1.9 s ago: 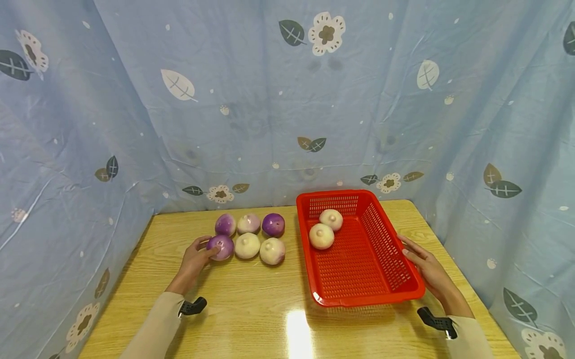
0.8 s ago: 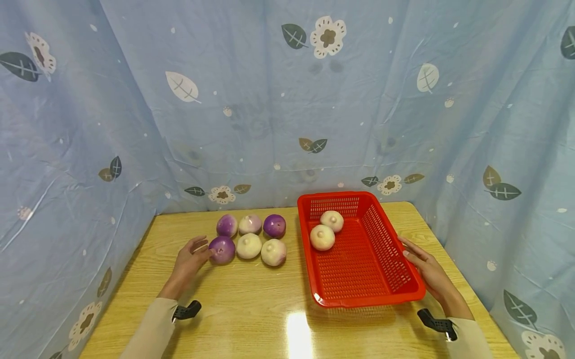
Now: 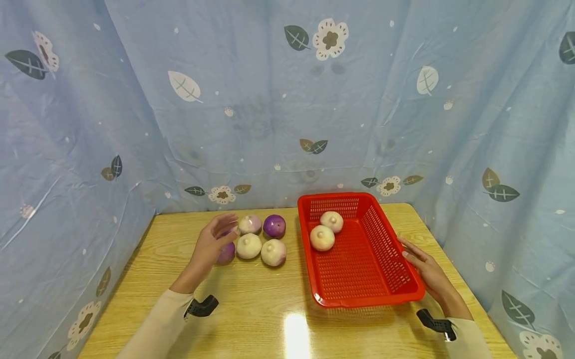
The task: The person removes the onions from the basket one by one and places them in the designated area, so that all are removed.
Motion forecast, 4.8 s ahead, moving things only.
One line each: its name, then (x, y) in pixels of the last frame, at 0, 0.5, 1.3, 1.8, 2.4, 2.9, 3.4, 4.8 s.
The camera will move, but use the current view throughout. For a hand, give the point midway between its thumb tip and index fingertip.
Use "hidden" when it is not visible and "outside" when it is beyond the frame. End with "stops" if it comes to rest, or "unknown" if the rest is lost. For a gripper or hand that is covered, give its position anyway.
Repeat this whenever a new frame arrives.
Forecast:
white onion: (323, 238) (323, 238) (323, 238) (323, 238) (323, 238) (325, 241) (334, 243) (342, 237)
left hand: (237, 224) (274, 219) (322, 212) (334, 211) (337, 217) (338, 224) (343, 235) (349, 231)

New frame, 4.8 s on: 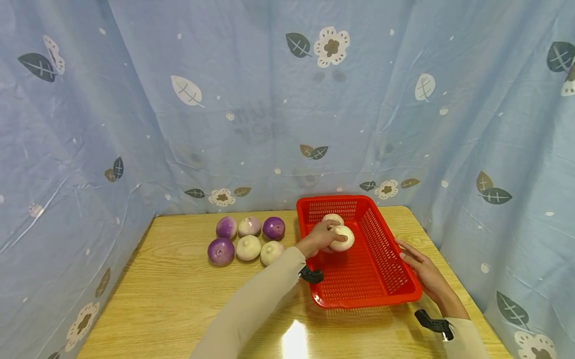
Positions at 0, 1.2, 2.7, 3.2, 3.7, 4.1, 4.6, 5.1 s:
white onion: (341, 238) (328, 236) (275, 263) (268, 277) stops
left hand: (347, 233) (332, 229) (278, 258) (271, 272) (273, 277) (269, 276) (262, 265) (267, 251)

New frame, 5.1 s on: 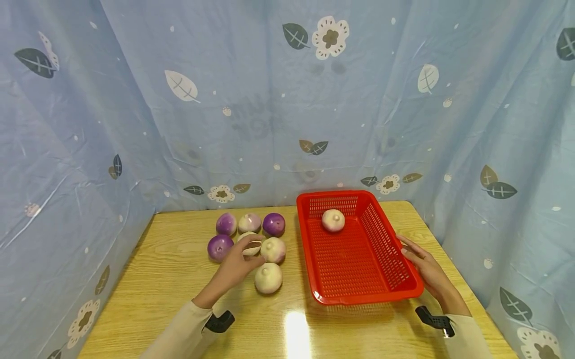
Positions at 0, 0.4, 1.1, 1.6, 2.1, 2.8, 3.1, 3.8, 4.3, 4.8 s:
left hand: (267, 249) (281, 233) (306, 204) (323, 200) (332, 197) (335, 211) (336, 213) (339, 221) (346, 221) (346, 215)

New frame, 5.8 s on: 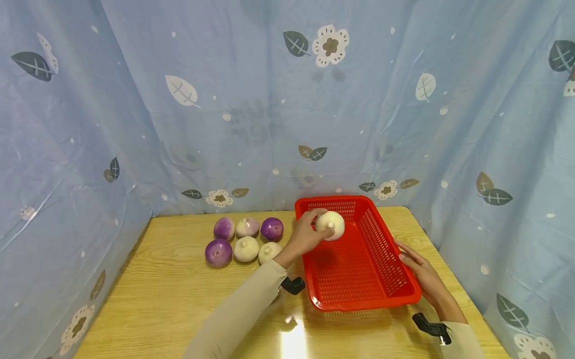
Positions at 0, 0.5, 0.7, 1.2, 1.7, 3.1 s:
white onion with purple tinge: (330, 225) (318, 232) (311, 237) (288, 249) (271, 258) (242, 274)
left hand: (333, 222) (320, 228) (313, 233) (288, 246) (270, 255) (239, 269)

